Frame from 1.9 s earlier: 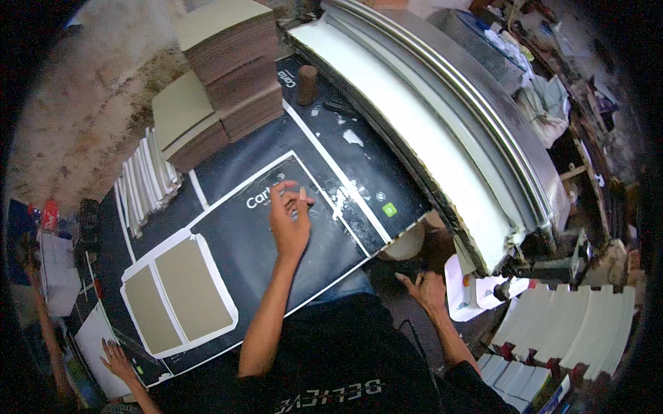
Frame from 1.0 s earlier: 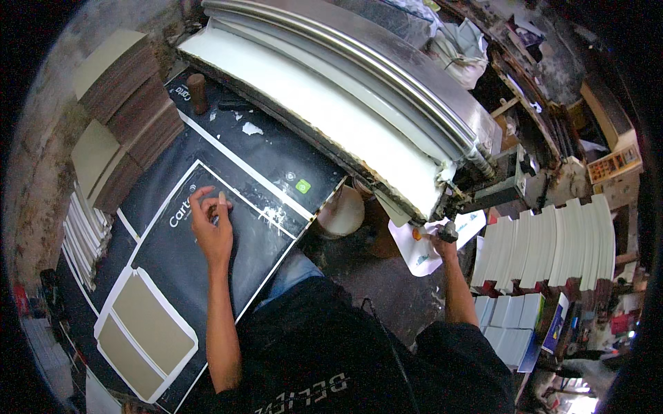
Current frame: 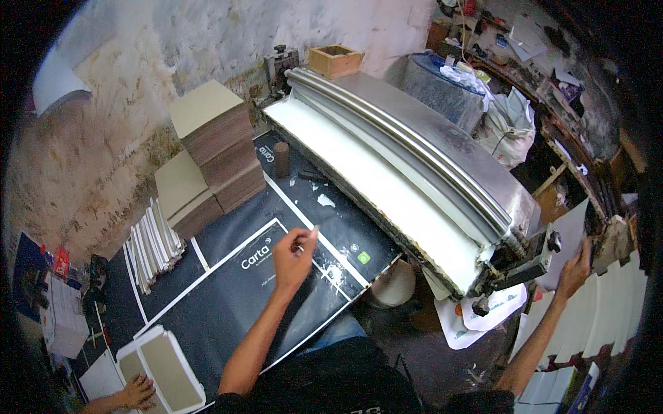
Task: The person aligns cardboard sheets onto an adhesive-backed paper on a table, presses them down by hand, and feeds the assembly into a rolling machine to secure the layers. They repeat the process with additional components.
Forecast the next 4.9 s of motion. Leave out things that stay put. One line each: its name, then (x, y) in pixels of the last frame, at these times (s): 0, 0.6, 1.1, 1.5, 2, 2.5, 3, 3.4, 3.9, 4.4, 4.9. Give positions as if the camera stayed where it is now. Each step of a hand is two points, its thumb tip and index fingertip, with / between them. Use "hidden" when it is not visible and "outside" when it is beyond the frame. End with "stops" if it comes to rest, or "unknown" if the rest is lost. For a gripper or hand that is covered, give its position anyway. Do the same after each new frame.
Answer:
white printed cover paper: (564, 244) (442, 136) (442, 117) (427, 118) (437, 119) (435, 120) (427, 125) (379, 141) (178, 238) (250, 299) (252, 287)
left hand: (315, 233)/(312, 239) (402, 140)/(402, 165) (376, 139)/(370, 165) (382, 173)/(376, 155) (388, 171)/(385, 138) (398, 161)/(401, 148) (389, 166)/(396, 155) (346, 171)/(340, 153) (135, 262)/(64, 215) (183, 318)/(170, 298) (280, 331)/(273, 297)
right hand: (577, 254)/(584, 238) (424, 178)/(416, 158) (421, 131)/(433, 117) (424, 132)/(443, 113) (420, 141)/(434, 122) (421, 144)/(432, 124) (421, 128)/(423, 123) (459, 207)/(446, 170) (470, 172)/(476, 141) (264, 232)/(256, 214) (374, 277)/(360, 234)

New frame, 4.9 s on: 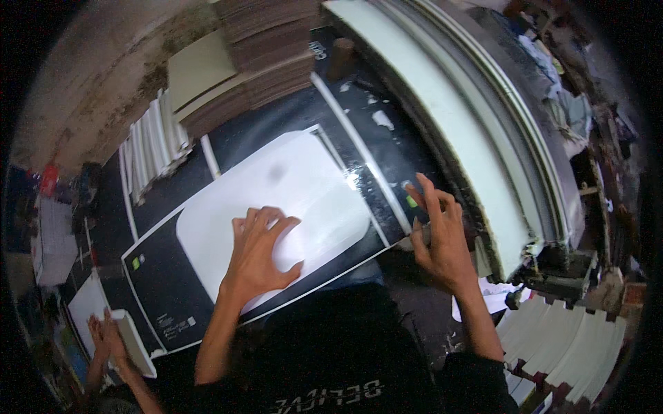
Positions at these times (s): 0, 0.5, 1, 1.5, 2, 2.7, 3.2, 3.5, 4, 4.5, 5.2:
grey-brown cardboard panel: (200, 68) (200, 68) (200, 68) (200, 68) (200, 68) (200, 68) (200, 68) (200, 68) (200, 68) (200, 68) (177, 97)
left hand: (296, 267)/(295, 223) (295, 270)/(294, 225) (299, 269)/(296, 223) (299, 269)/(295, 223) (250, 270)/(241, 236) (223, 291)/(207, 249) (226, 291)/(202, 249) (227, 292)/(205, 252) (221, 300)/(198, 257) (224, 298)/(200, 255) (203, 266)/(171, 240)
right hand: (422, 227)/(424, 174) (468, 212)/(496, 164) (393, 250)/(401, 195) (380, 248)/(374, 207) (367, 275)/(357, 257) (256, 329)/(253, 312) (236, 275)/(221, 258) (208, 237)/(185, 215) (242, 206)/(228, 168) (253, 137)/(239, 85) (232, 120)/(202, 110)

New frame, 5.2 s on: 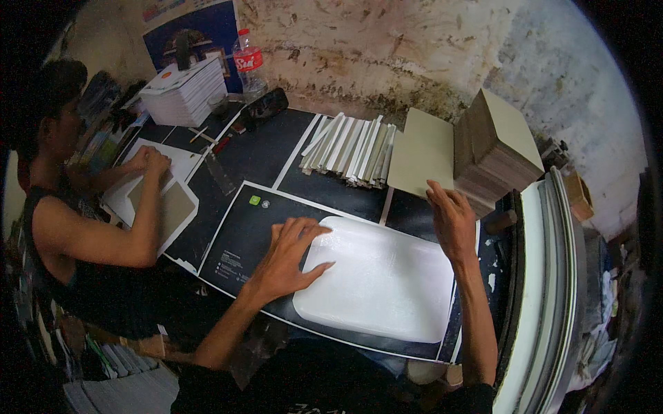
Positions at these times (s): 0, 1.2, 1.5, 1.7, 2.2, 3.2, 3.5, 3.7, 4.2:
grey-brown cardboard panel: (423, 154) (347, 272) (346, 273) (347, 271) (346, 273) (347, 274) (342, 271) stops
left hand: (328, 266)/(329, 228) (336, 309)/(314, 251) (336, 312)/(314, 253) (332, 312)/(315, 252) (337, 312)/(315, 254) (367, 281)/(371, 250) unknown
right hand: (436, 207)/(432, 183) (371, 300)/(379, 293) (370, 300)/(378, 294) (370, 300)/(378, 294) (370, 301)/(380, 294) (372, 303)/(380, 295) (372, 299)/(381, 294) (372, 300)/(380, 293) (416, 206)/(433, 172)

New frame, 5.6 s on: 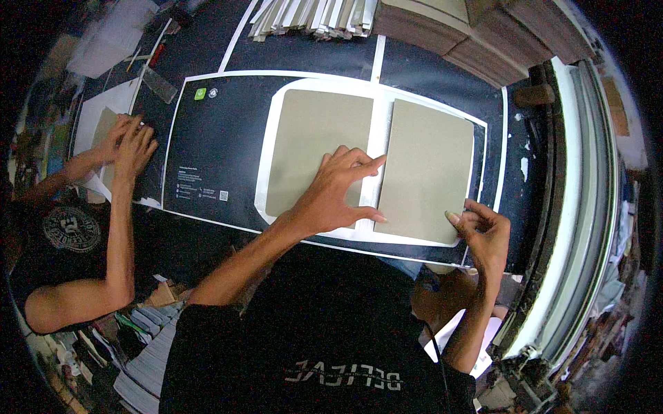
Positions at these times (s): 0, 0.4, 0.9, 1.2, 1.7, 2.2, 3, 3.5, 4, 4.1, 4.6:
narrow white spine strip: hidden hidden hidden hidden hidden hidden outside outside (255, 4) (249, 6) (405, 123)
left hand: (378, 221)/(385, 161) (376, 223)/(384, 163) (377, 224)/(384, 144) (376, 226)/(400, 138) (372, 225)/(398, 129) (369, 224)/(398, 130) (373, 155)/(381, 103) (263, 22)/(252, 23) (254, 34)/(243, 37) (245, 36)/(237, 41) (355, 186)/(358, 177)
right hand: (451, 216)/(463, 206) (449, 217)/(462, 209) (448, 219)/(460, 210) (448, 218)/(461, 209) (448, 217)/(459, 211) (418, 219)/(443, 126) (422, 215)/(434, 132) (418, 218)/(432, 134) (420, 218)/(433, 137) (418, 216)/(431, 137) (384, 186)/(387, 173)

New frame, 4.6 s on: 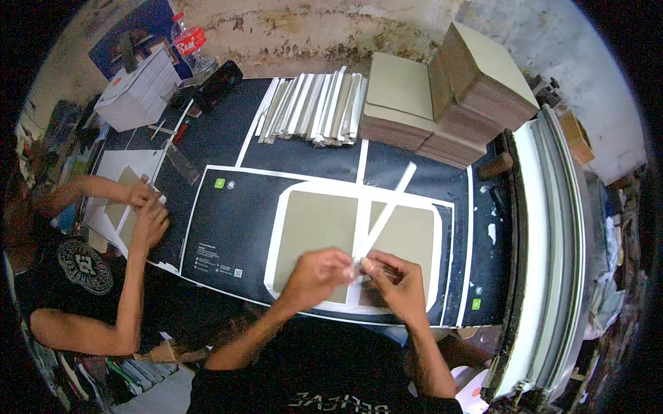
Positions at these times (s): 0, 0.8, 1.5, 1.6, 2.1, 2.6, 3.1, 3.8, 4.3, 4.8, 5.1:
narrow white spine strip: (382, 218) (363, 252) (363, 250) (363, 251) (362, 252) (362, 243) (365, 243) (365, 243) (362, 245) (359, 251) (359, 251)
left hand: (347, 268)/(349, 261) (363, 254)/(368, 216) (364, 256)/(369, 215) (364, 257)/(369, 215) (363, 257)/(371, 213) (368, 254)/(370, 211) (372, 253)/(371, 211) (372, 252)/(370, 212) (357, 242)/(357, 208) (348, 247)/(350, 212) (347, 246)/(351, 212)
right hand: (369, 267)/(372, 257) (365, 286)/(360, 289) (361, 283)/(359, 286) (361, 283)/(360, 287) (361, 289)/(375, 288) (365, 287)/(379, 285) (364, 294)/(385, 283) (364, 296)/(386, 284) (359, 284)/(382, 276) (357, 255)/(364, 220) (359, 253)/(368, 218)

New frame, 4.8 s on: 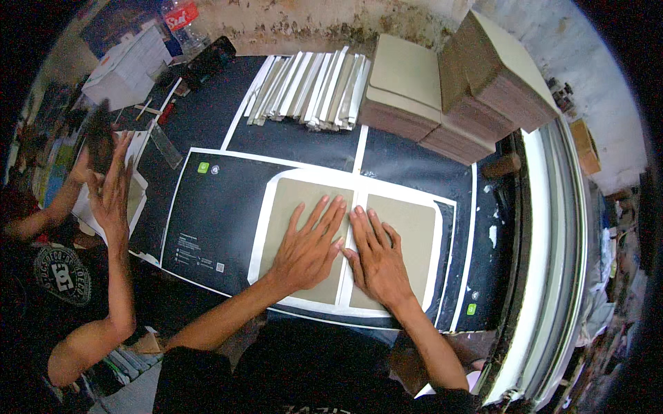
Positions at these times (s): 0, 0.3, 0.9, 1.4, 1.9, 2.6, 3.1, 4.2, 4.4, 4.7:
left hand: (338, 243)/(341, 205) (337, 242)/(342, 205) (349, 254)/(356, 214) (350, 252)/(352, 216) (348, 242)/(351, 208) (414, 224)/(420, 190) (421, 231)/(427, 201) (425, 210)/(439, 188) (413, 231)/(435, 201) (409, 248)/(423, 204)
right hand: (348, 252)/(357, 215) (350, 250)/(361, 213) (350, 294)/(362, 272) (345, 301)/(361, 262) (340, 298)/(356, 265) (399, 307)/(397, 281) (439, 213)/(437, 206) (434, 209)/(434, 202) (453, 200)/(449, 191) (450, 201)/(448, 193)

